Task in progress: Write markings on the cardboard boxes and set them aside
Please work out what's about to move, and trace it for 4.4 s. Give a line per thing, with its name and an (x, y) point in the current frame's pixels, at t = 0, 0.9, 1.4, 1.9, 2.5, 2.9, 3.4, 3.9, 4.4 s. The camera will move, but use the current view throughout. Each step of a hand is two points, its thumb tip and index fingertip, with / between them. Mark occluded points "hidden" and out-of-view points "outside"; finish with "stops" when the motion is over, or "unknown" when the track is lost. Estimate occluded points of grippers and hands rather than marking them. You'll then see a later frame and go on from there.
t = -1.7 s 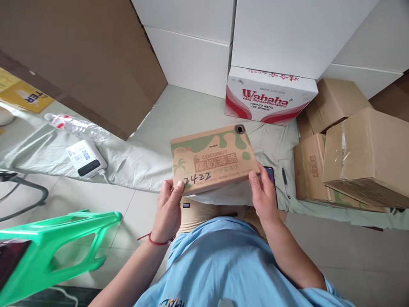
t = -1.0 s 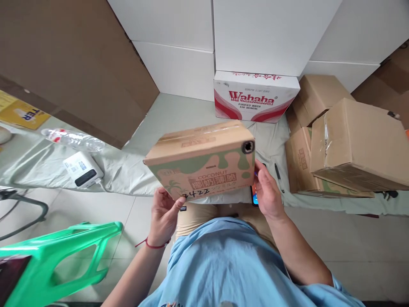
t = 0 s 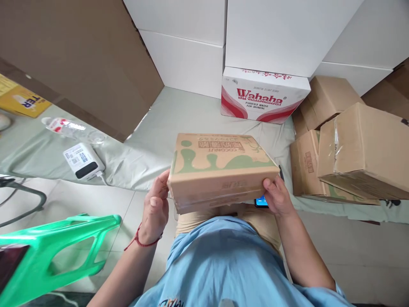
coconut-print carton marked 2422: (222, 171) (202, 163) (201, 164) (202, 175) stops
pen: (282, 179) (282, 179) (282, 179) (293, 174) (310, 166) (278, 148) (254, 145) (254, 146) (256, 149)
left hand: (150, 195)/(173, 176) (177, 199)/(156, 180) (132, 199)/(147, 175) unknown
right hand: (266, 178)/(257, 159) (281, 170)/(262, 148) (242, 187)/(245, 168) (279, 176)/(281, 168) (298, 170)/(294, 162) (264, 145)/(259, 151) (239, 141)/(239, 145) (237, 141)/(239, 146) (242, 145)/(242, 151)

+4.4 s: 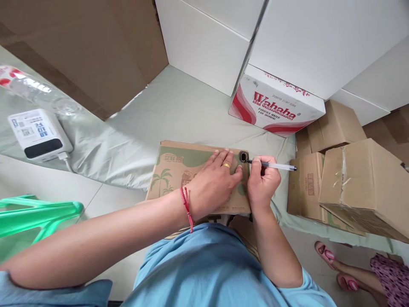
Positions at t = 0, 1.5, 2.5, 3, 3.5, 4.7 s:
coconut-print carton marked 2422: (198, 179) (198, 179) (198, 179) (198, 179) (198, 179) (210, 186)
pen: (272, 165) (266, 162) (293, 193) (283, 192) stops
black smartphone: (266, 201) (266, 201) (266, 201) (267, 202) (267, 202) (273, 214)
left hand: (231, 179)/(239, 168) (231, 178)/(239, 167) (193, 206)/(210, 165) (193, 216)/(219, 162) (149, 176)/(149, 162) (179, 180)/(179, 168)
right hand: (256, 157)/(253, 163) (251, 153)/(248, 156) (290, 207)/(283, 191) (251, 209)/(272, 197) (256, 210)/(274, 198) (265, 223)/(256, 199)

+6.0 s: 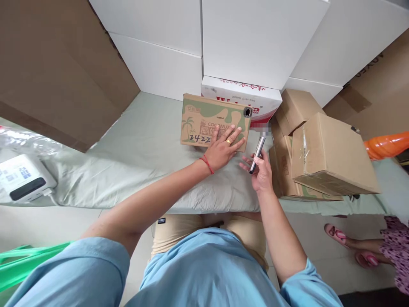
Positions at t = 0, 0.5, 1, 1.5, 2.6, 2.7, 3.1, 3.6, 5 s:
coconut-print carton marked 2422: (215, 124) (213, 124) (213, 124) (213, 124) (210, 127) (195, 134) (122, 148) (129, 121) (138, 104)
black smartphone: (258, 153) (248, 141) (254, 124) (254, 132) (246, 181) stops
left hand: (233, 150)/(245, 140) (233, 150)/(241, 137) stops
right hand: (255, 157)/(258, 150) (235, 160)/(258, 141) (231, 145)/(266, 128) (234, 150)/(265, 135) (239, 138)/(242, 128) (227, 138)/(233, 125) (167, 137)/(170, 133) (227, 171)/(225, 177) outside/(396, 194)

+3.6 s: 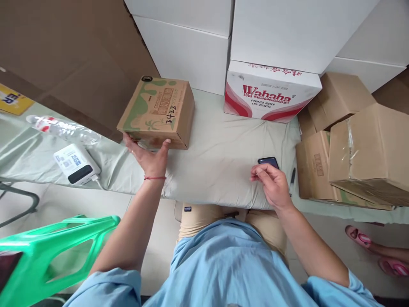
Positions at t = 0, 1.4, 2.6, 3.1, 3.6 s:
coconut-print carton marked 2422: (158, 113) (164, 94) stops
plain brown taped box: (371, 155) (371, 155) (198, 164) (205, 148) (206, 149)
coconut-print carton without large numbers: (318, 171) (318, 171) (318, 171) (318, 171) (344, 176)
left hand: (184, 143)/(162, 123) (273, 169)/(274, 171) (182, 189)/(170, 184) (205, 181)/(188, 171) (309, 189)/(305, 180)
right hand: (256, 168)/(252, 173) outside (219, 211)/(217, 191) unknown

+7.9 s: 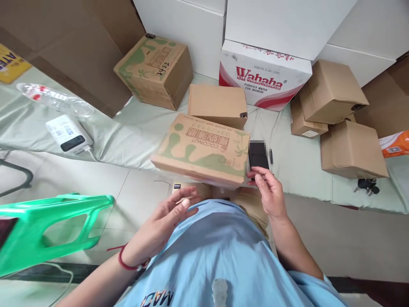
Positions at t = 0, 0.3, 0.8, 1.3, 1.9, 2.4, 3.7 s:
coconut-print carton without large numbers: (204, 152) (210, 155) (225, 145) (213, 157) (193, 150) (201, 147) (192, 154)
left hand: (186, 194)/(190, 188) (150, 168)/(155, 172) (203, 212)/(202, 177) (175, 169)/(167, 155) (150, 172)/(151, 164) (174, 181)/(153, 172) (145, 167)/(148, 159)
right hand: (256, 176)/(251, 171) (261, 176)/(255, 170) (274, 169)/(269, 173) (251, 179)/(253, 162) (229, 204)/(234, 164) (264, 167)/(249, 151) (236, 172)/(240, 149)

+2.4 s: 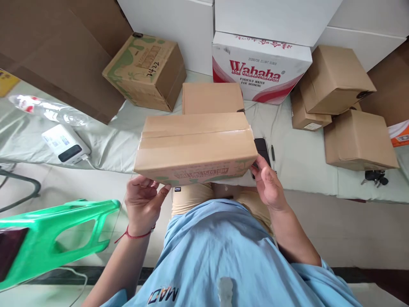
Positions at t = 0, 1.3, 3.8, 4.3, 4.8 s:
pen: (273, 157) (273, 157) (273, 157) (275, 156) (362, 94)
coconut-print carton without large numbers: (197, 149) (188, 158) (207, 158) (218, 151) (221, 151)
left hand: (171, 186)/(150, 178) (139, 175)/(142, 165) unknown
right hand: (264, 167)/(247, 149) (234, 174)/(237, 149) (283, 160)/(277, 152) (274, 158)/(275, 156) (365, 100)/(372, 86)

